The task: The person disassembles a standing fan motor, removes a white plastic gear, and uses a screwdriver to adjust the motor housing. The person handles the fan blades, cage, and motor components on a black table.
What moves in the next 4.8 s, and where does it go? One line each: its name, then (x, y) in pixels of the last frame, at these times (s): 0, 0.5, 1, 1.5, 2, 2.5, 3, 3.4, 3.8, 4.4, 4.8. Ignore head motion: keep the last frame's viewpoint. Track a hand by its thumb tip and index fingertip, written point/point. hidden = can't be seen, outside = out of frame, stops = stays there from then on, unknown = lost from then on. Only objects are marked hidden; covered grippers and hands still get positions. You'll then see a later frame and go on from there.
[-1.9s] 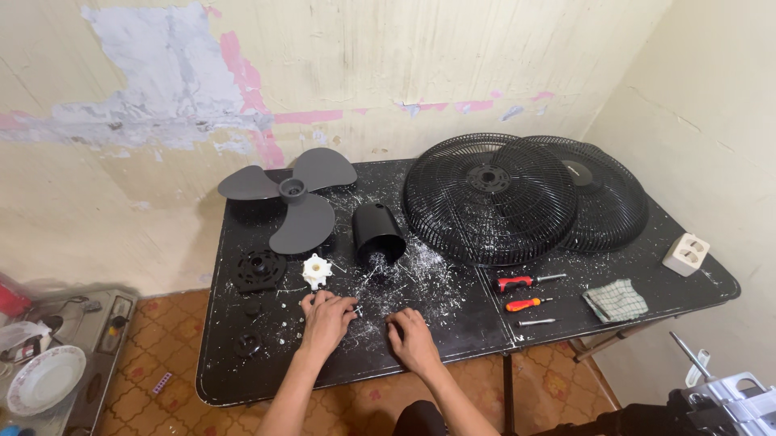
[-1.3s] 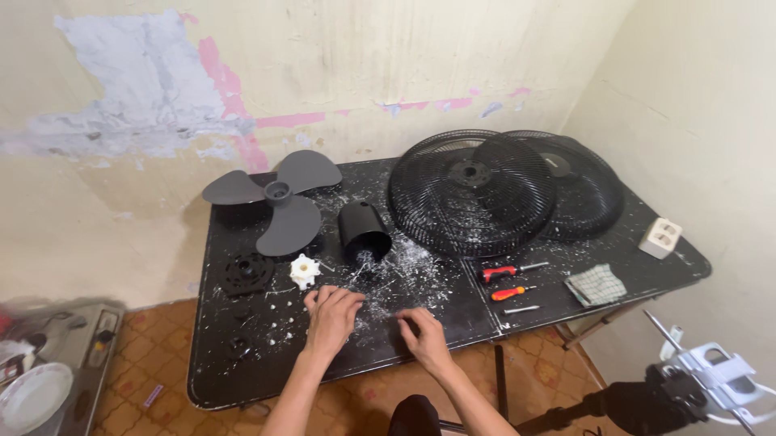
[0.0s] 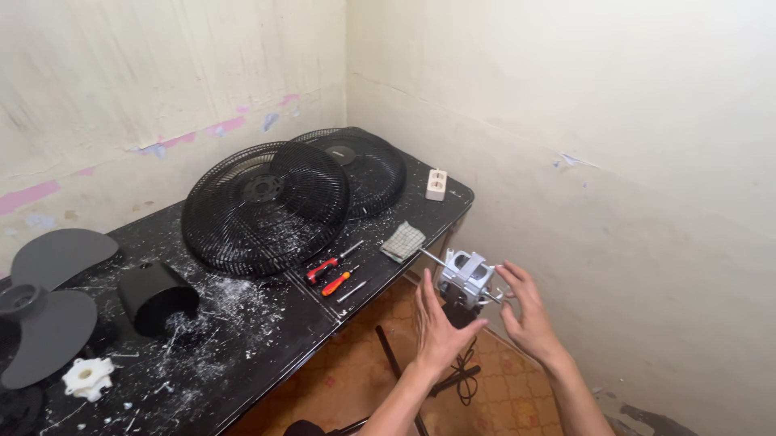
silver fan motor: (464, 277) (461, 275) (453, 277) (447, 282) (454, 285) (450, 285) (452, 281) (452, 281) (461, 285) (473, 277) (475, 272)
orange-red screwdriver: (337, 282) (335, 282) (334, 283) (332, 283) (333, 286) (323, 281) (440, 299) (507, 317) (509, 330) (509, 310) (504, 304)
left hand: (484, 322)/(424, 270) (461, 304)/(428, 251) (438, 306)/(424, 264) (329, 302)/(324, 291) (321, 294)/(317, 286) (312, 294)/(310, 285) (424, 321)/(425, 308) (459, 338)/(443, 314) (463, 312)/(438, 268) (487, 305)/(452, 267) (487, 304)/(463, 268)
right hand: (505, 305)/(498, 268) (495, 302)/(499, 270) (479, 303)/(488, 259) (448, 293)/(450, 257) (459, 304)/(458, 258) (460, 304)/(464, 258) (477, 310)/(475, 296) (509, 318)/(494, 318) (517, 341)/(500, 338) (511, 310)/(505, 306) (508, 304)/(500, 306)

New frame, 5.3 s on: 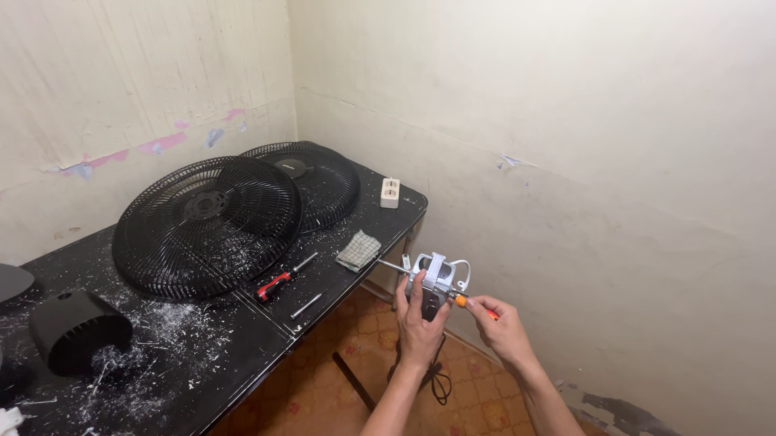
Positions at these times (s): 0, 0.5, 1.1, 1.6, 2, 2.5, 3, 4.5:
left hand: (449, 304)/(422, 269) (448, 306)/(420, 274) (446, 309)/(419, 274) (447, 310)/(419, 277) (452, 314)/(424, 280) (456, 313)/(428, 277) (429, 298)/(429, 282) (456, 308)/(426, 284)
right hand: (470, 303)/(462, 309) (468, 299)/(457, 302) (463, 320)/(462, 305) (465, 303)/(455, 323) (464, 315)/(464, 296) (464, 315)/(469, 303) (467, 312)/(465, 299) (471, 305)/(477, 295)

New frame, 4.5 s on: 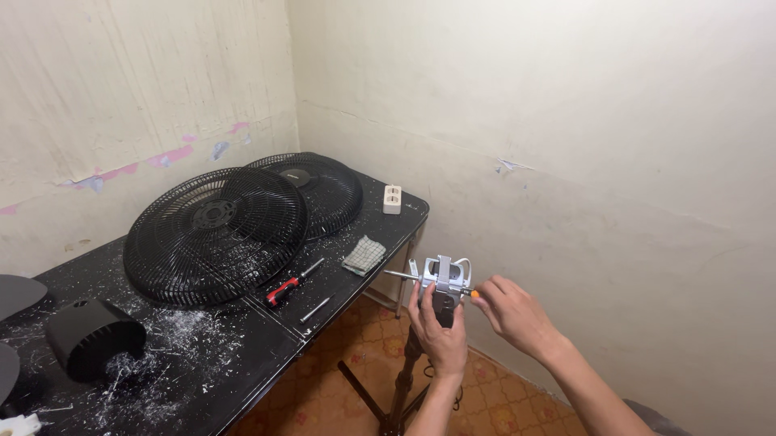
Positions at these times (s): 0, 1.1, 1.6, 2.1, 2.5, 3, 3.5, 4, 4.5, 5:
right hand: (476, 302)/(481, 292) (470, 301)/(468, 285) (473, 303)/(475, 292) (483, 296)/(477, 303) (475, 303)/(477, 291) (474, 305)/(477, 289) (472, 303)/(476, 289) (468, 302)/(476, 297) (466, 309)/(459, 287) (465, 311)/(449, 284)

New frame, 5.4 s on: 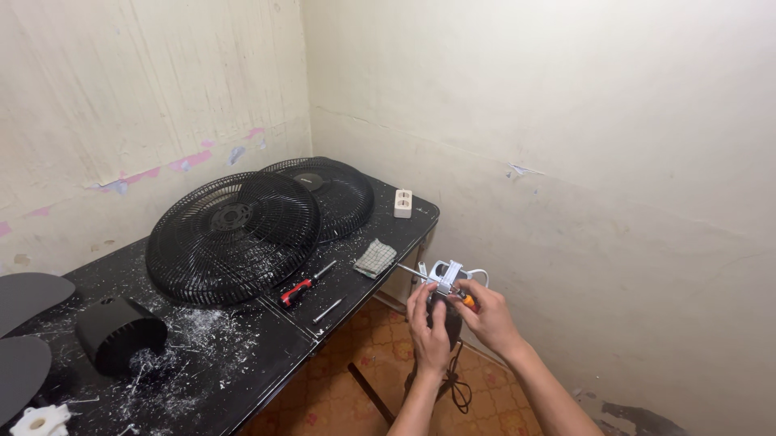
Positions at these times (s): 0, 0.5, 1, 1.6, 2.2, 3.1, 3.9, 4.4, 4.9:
orange-red screwdriver: (468, 300) (472, 296) (468, 294) (469, 295) (483, 303) (398, 310) (307, 304) (296, 310) (302, 309)
metal screwdriver bit: (326, 310) (326, 310) (326, 310) (326, 310) (326, 310) (326, 310) (326, 310) (320, 316) (314, 321)
silver bolt: hidden hidden hidden hidden (469, 295) hidden (228, 394) stops
small silver nut: hidden hidden hidden hidden hidden (348, 354) (236, 379) stops
left hand: (440, 302)/(435, 284) (441, 291)/(438, 282) (436, 281)/(437, 277) (442, 288)/(441, 283) (409, 299)/(420, 301) (327, 319)/(337, 318) (220, 362)/(230, 344) (195, 364)/(229, 342) (195, 367)/(231, 343)
right hand: (452, 300)/(457, 284) (457, 297)/(461, 282) (454, 293)/(458, 280) (457, 293)/(462, 282) (470, 301)/(473, 293) (396, 320)/(390, 313) (314, 287)/(319, 286) (301, 296)/(308, 294) (324, 295)/(324, 296)

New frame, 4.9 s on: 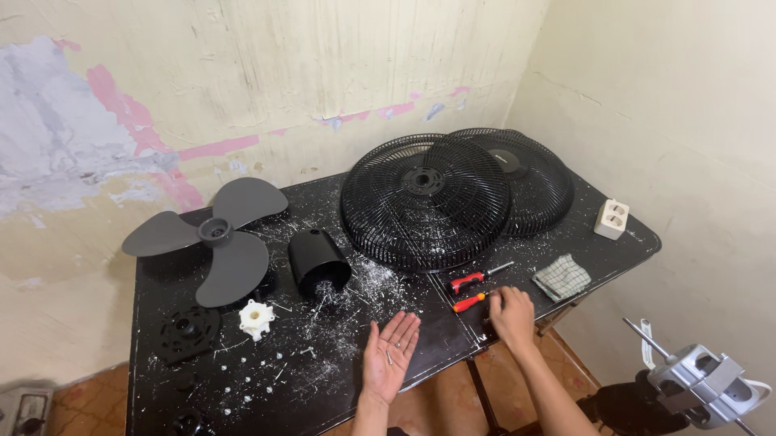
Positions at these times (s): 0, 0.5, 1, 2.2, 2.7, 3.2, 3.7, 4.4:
silver bolt: (389, 357) (389, 356) (386, 357) outside outside outside (647, 435) hidden
small silver nut: (399, 345) (399, 343) (395, 343) (590, 421) (634, 432) (642, 431) (632, 427) hidden
left hand: (371, 321)/(404, 311) (368, 320)/(404, 310) (352, 323)/(400, 309) (523, 379)/(601, 367) (568, 378)/(652, 379) (566, 377)/(658, 374) (560, 374)/(647, 372) (565, 378)/(649, 378)
right hand: (496, 295)/(495, 295) (483, 331)/(475, 318) (474, 352)/(476, 337) (589, 432)/(599, 413) outside/(652, 435) outside outside/(665, 434) outside/(643, 435)

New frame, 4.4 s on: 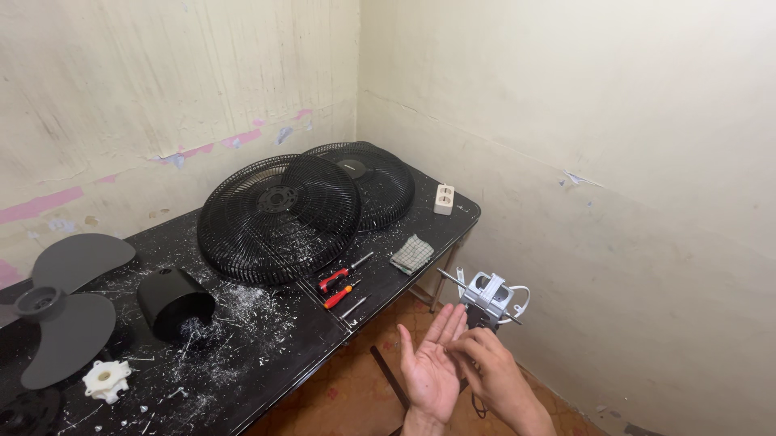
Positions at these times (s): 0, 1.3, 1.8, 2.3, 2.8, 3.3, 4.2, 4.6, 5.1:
silver bolt: hidden (445, 357) (441, 365) (448, 353) (455, 341) (463, 329) (460, 329) (438, 353) (402, 342)
small silver nut: hidden (441, 357) (436, 362) hidden hidden hidden (459, 326) (435, 350) hidden
left hand: (396, 327)/(452, 305) (403, 325)/(443, 304) (388, 327)/(438, 296) (406, 319)/(445, 303) (451, 328)/(459, 329) (451, 327)/(463, 324) (413, 308)/(458, 287) (387, 298)/(431, 266) (400, 342)/(400, 340)
right hand: (456, 360)/(451, 348) (450, 371)/(452, 360) (445, 376)/(448, 366) (445, 374)/(444, 355) (463, 344)/(462, 325) (465, 339)/(468, 329) (465, 335)/(468, 329) (443, 359)/(445, 352) (408, 345)/(412, 335)

